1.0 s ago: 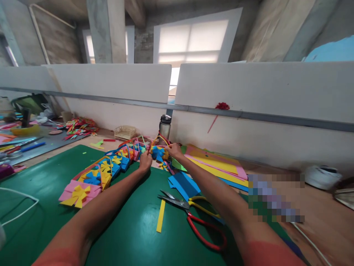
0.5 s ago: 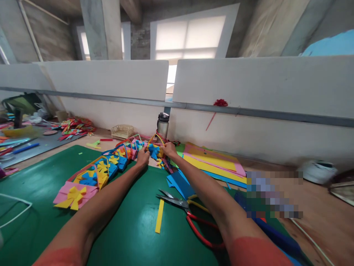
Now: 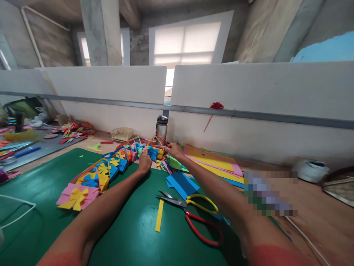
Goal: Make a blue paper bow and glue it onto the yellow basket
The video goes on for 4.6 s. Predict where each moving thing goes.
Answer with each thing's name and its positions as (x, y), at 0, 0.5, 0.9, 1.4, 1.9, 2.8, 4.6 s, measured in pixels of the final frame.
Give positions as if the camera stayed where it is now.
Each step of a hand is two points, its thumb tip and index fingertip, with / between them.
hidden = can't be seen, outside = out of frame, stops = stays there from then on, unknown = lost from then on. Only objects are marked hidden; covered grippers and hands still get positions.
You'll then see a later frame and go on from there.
yellow paper sheet: (217, 172) (217, 172) (217, 172) (217, 172) (215, 174) (209, 154) (203, 183)
left hand: (153, 153)/(151, 149) (161, 164)/(160, 157) (192, 205)/(189, 202) (196, 171)/(195, 166) (199, 172)/(198, 167) (203, 138)/(200, 137) (162, 174)/(155, 185)
right hand: (164, 148)/(166, 146) (187, 170)/(187, 163) outside outside (261, 254)/(250, 250) outside (181, 232)/(180, 218)

